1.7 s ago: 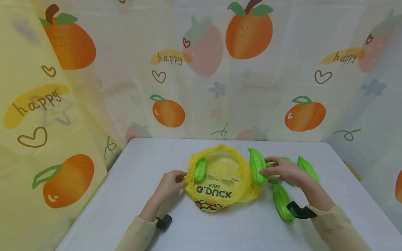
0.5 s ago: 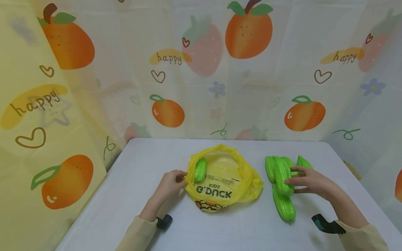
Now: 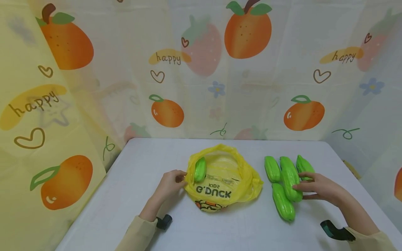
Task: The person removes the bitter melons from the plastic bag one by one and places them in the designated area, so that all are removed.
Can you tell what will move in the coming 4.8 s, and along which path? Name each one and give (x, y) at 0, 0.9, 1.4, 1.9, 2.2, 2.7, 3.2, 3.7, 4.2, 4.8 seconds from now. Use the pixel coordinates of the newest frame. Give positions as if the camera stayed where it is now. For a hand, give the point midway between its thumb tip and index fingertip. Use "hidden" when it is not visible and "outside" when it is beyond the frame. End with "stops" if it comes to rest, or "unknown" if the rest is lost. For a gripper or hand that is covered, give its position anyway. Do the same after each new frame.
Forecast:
green bitter melon: (291, 181) (301, 197) (302, 202) (301, 202) (300, 202) (298, 202) (298, 202) stops
right hand: (292, 180) (300, 193) (301, 198) (299, 198) (299, 197) (300, 197) (297, 197) (300, 198) (303, 192) (289, 170)

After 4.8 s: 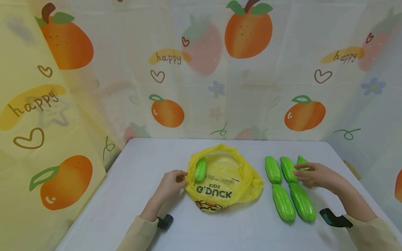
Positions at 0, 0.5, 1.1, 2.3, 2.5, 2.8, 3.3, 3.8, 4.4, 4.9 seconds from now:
right hand: (290, 171) (267, 162) (246, 159) (211, 162) (208, 163) (204, 165) (200, 168) (197, 171) (198, 174) (201, 177)

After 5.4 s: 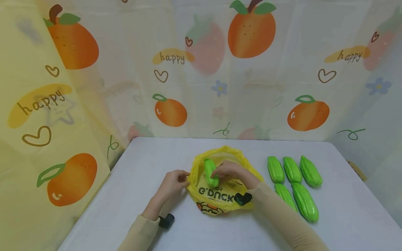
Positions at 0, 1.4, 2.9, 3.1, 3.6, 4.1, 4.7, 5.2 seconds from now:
green bitter melon: (211, 173) (241, 167) (286, 169) (292, 170) (304, 174) (318, 183) (328, 198) (328, 207)
right hand: (211, 176) (240, 169) (287, 170) (292, 171) (306, 175) (320, 183) (328, 197) (330, 204)

